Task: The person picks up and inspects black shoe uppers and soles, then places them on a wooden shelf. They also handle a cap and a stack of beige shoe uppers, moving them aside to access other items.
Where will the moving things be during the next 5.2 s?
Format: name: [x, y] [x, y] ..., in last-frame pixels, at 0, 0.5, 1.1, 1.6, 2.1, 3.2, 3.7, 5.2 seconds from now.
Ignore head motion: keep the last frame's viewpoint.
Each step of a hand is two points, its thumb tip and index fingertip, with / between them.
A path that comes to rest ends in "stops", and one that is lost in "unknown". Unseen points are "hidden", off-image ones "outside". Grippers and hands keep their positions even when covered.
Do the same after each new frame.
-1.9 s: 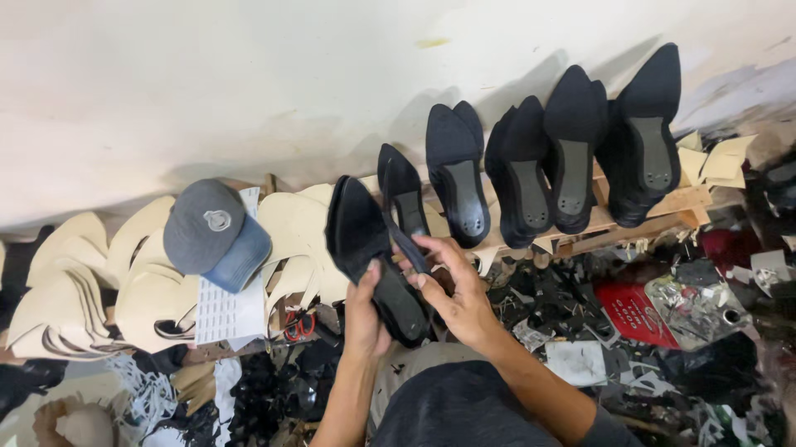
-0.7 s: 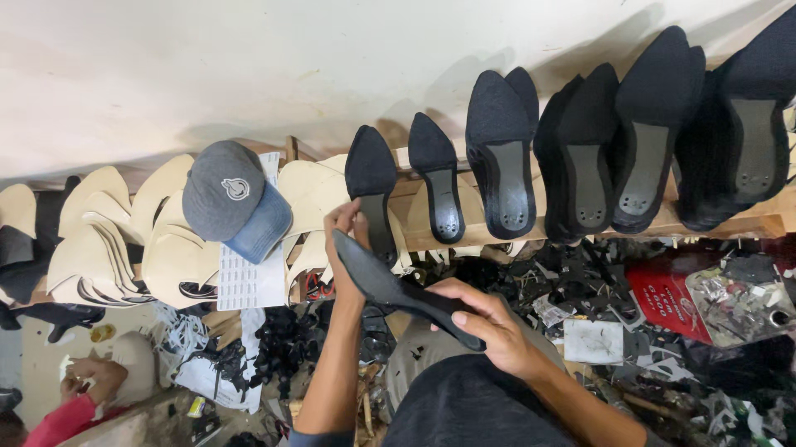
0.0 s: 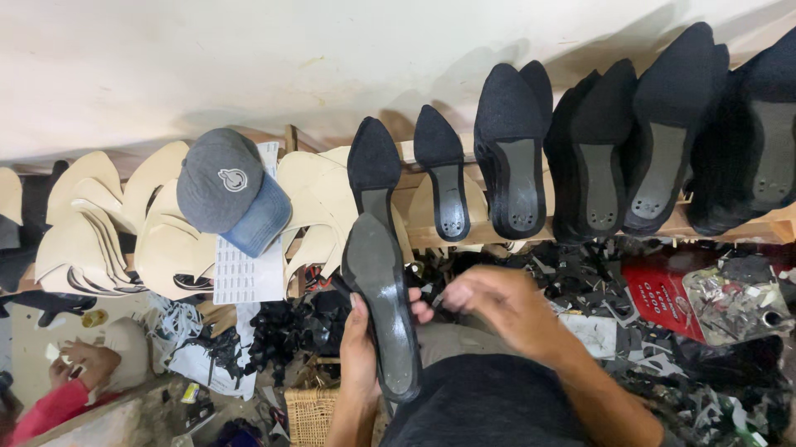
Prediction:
black pointed insole: [383, 304] [407, 321] [374, 292] [383, 290] [369, 278] [376, 284] [383, 281] [359, 281]
black pointed insole: [774, 118] [774, 118] outside outside outside [751, 141] stops
stack of black insoles: [740, 155] [740, 155] [740, 155] [740, 155] [740, 155] outside [758, 133] outside
left hand: [352, 297]/[409, 289] [388, 323]/[416, 310] [362, 330]/[385, 307] [363, 322]/[388, 302] [348, 308]/[374, 291] [353, 313]/[381, 292] [359, 311]/[385, 288] [357, 307]/[365, 281]
right hand: [477, 281]/[464, 276] [755, 161]/[790, 136] outside [755, 167]/outside [766, 175]/outside [768, 184]/outside [657, 182]/[755, 143] [763, 235]/outside

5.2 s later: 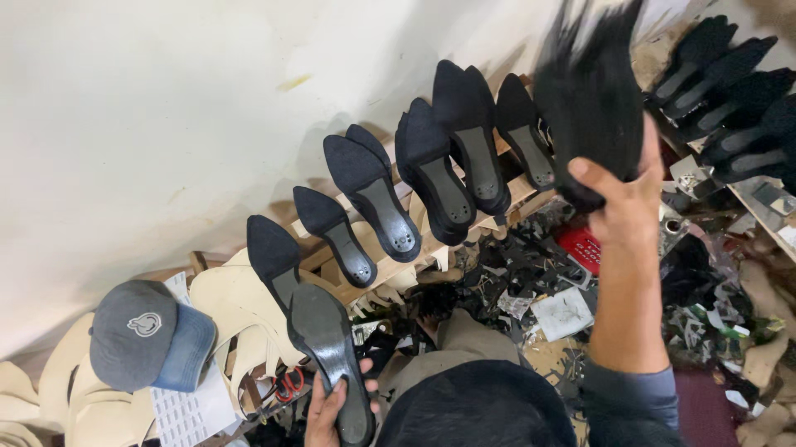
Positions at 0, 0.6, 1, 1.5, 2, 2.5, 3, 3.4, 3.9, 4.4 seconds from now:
black pointed insole: [331, 360] [295, 377] [305, 381] [309, 367] [312, 360] [318, 349] [312, 368] [307, 381] [303, 394] [322, 277]
stack of black insoles: [595, 109] [359, 213] [522, 135] [546, 113] [546, 113] [547, 115] [455, 155] [348, 202] [367, 179] [430, 185]
left hand: [338, 385]/[337, 357] [307, 393]/[310, 364] [310, 396]/[306, 367] [314, 381]/[312, 354] [321, 372]/[321, 348] [327, 364]/[328, 339] [323, 375]/[321, 352] [318, 390]/[314, 367] [310, 399]/[307, 380] [330, 282]/[331, 279]
right hand: [572, 169]/[612, 104] [389, 301]/[390, 208] [500, 207]/[550, 139] [530, 177]/[562, 118] [534, 163]/[575, 113] [547, 121]/[567, 104] unknown

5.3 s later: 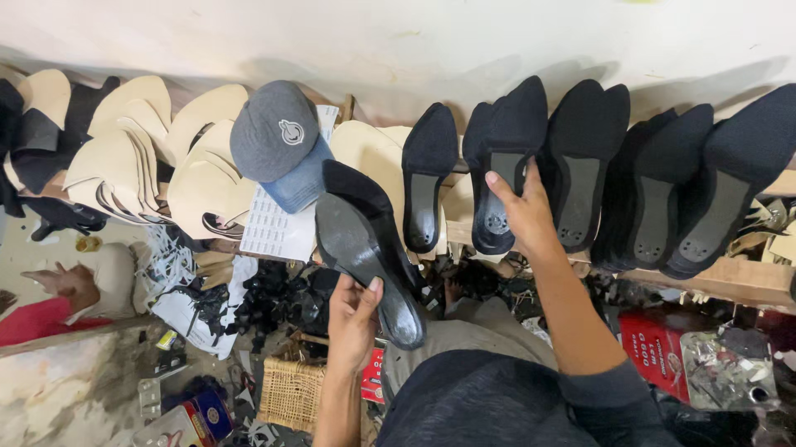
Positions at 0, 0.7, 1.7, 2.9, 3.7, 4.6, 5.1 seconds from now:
black pointed insole: [369, 267] [432, 240] [422, 258] [433, 213] [482, 172] [467, 150] [477, 162]
black pointed insole: [512, 149] [551, 182] [572, 172] hidden hidden hidden hidden
left hand: [377, 283]/[374, 265] [441, 264]/[451, 227] [401, 247]/[436, 233] [426, 229]/[448, 215] [481, 227]/[500, 204] [415, 179]/[490, 179] [456, 204]/[497, 196]
right hand: [486, 174]/[528, 150] [570, 235]/[539, 213] [599, 218]/[547, 191] [486, 238]/[457, 256] [508, 238]/[481, 237] [488, 264]/[485, 256] [481, 275]/[511, 224]

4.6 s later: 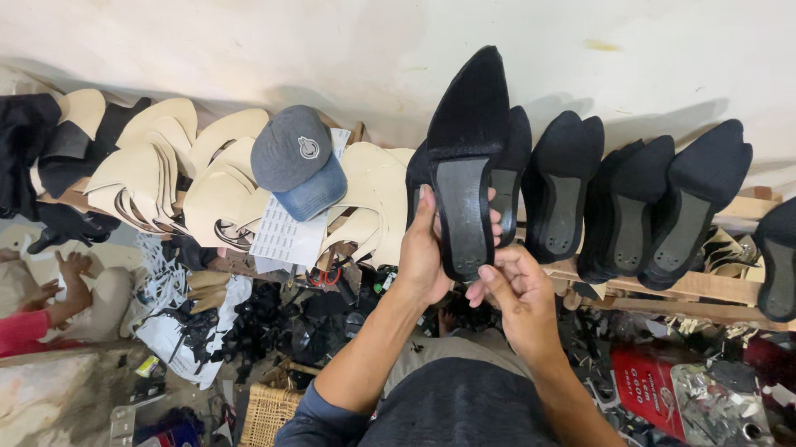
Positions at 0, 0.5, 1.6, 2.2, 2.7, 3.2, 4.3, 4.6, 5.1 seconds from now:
black pointed insole: [466, 168] [474, 178] [697, 197] stops
black pointed insole pair: [417, 184] [417, 184] [423, 196] [416, 184] [429, 181] [416, 168] [451, 204] [483, 179] [494, 199]
left hand: [421, 188]/[486, 191] [456, 211]/[492, 207] [418, 212]/[396, 187] [404, 209]/[397, 189] [398, 197]/[397, 181] [399, 194]/[408, 165] [420, 204]/[463, 201] [450, 187]/[495, 183] [500, 216]/[486, 177]
right hand: [484, 268]/[481, 261] [478, 272]/[504, 228] [658, 242]/[683, 232] [402, 254]/[422, 201] [455, 242]/[435, 195] [427, 265]/[469, 192] [786, 275]/outside [747, 271]/[782, 258] [627, 251]/[614, 234]

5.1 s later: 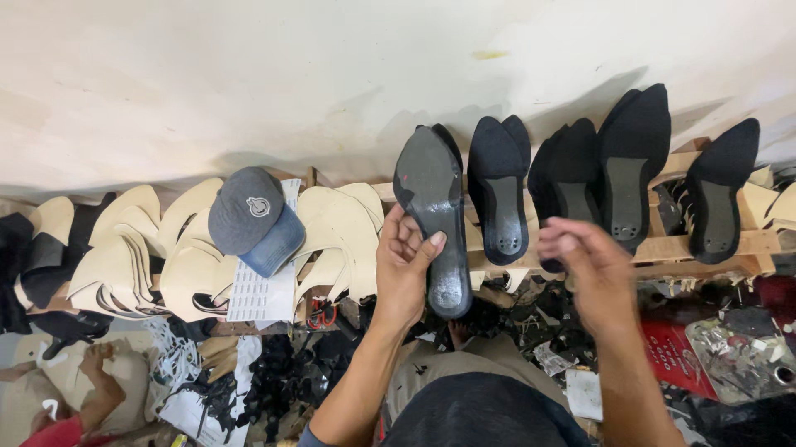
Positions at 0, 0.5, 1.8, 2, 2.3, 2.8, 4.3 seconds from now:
black pointed insole pair: [435, 217] [458, 213] [703, 172] [704, 175] [704, 175] hidden hidden
left hand: [439, 236]/[418, 200] [451, 241]/[470, 228] [389, 367]/[397, 346] [365, 415]/[371, 391] outside outside [444, 325]/[447, 317]
right hand: [570, 239]/[556, 225] [487, 268]/[460, 259] [677, 230]/[709, 206] [587, 285]/[590, 271] outside outside [444, 318]/[438, 313]

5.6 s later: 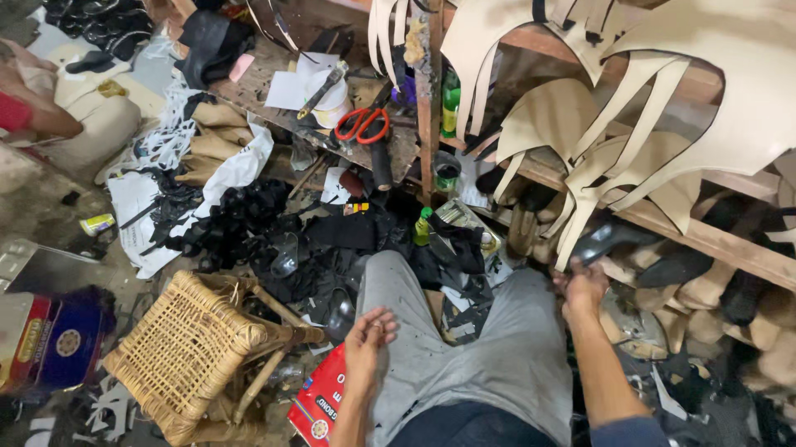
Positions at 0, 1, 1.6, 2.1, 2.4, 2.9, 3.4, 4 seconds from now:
black shoe sole: [609, 241] [434, 347] [402, 318] [534, 215] [521, 223] [442, 257] [437, 289] [463, 290]
beige shoe upper: hidden [597, 292] [569, 283] [566, 324] [588, 272] [545, 155] [543, 148] [543, 148]
left hand: [379, 321]/[385, 308] [433, 351]/[443, 335] [403, 316]/[415, 310] [537, 229]/[544, 223] [514, 243]/[525, 236] [444, 268]/[460, 252] [437, 288]/[455, 281] [461, 297]/[477, 290]
right hand: [573, 247]/[579, 249] [577, 284]/[570, 280] [567, 281]/[564, 277] [569, 324]/[563, 314] [583, 283]/[579, 266] [538, 163]/[546, 151] [499, 232]/[497, 216] [510, 186]/[528, 172]

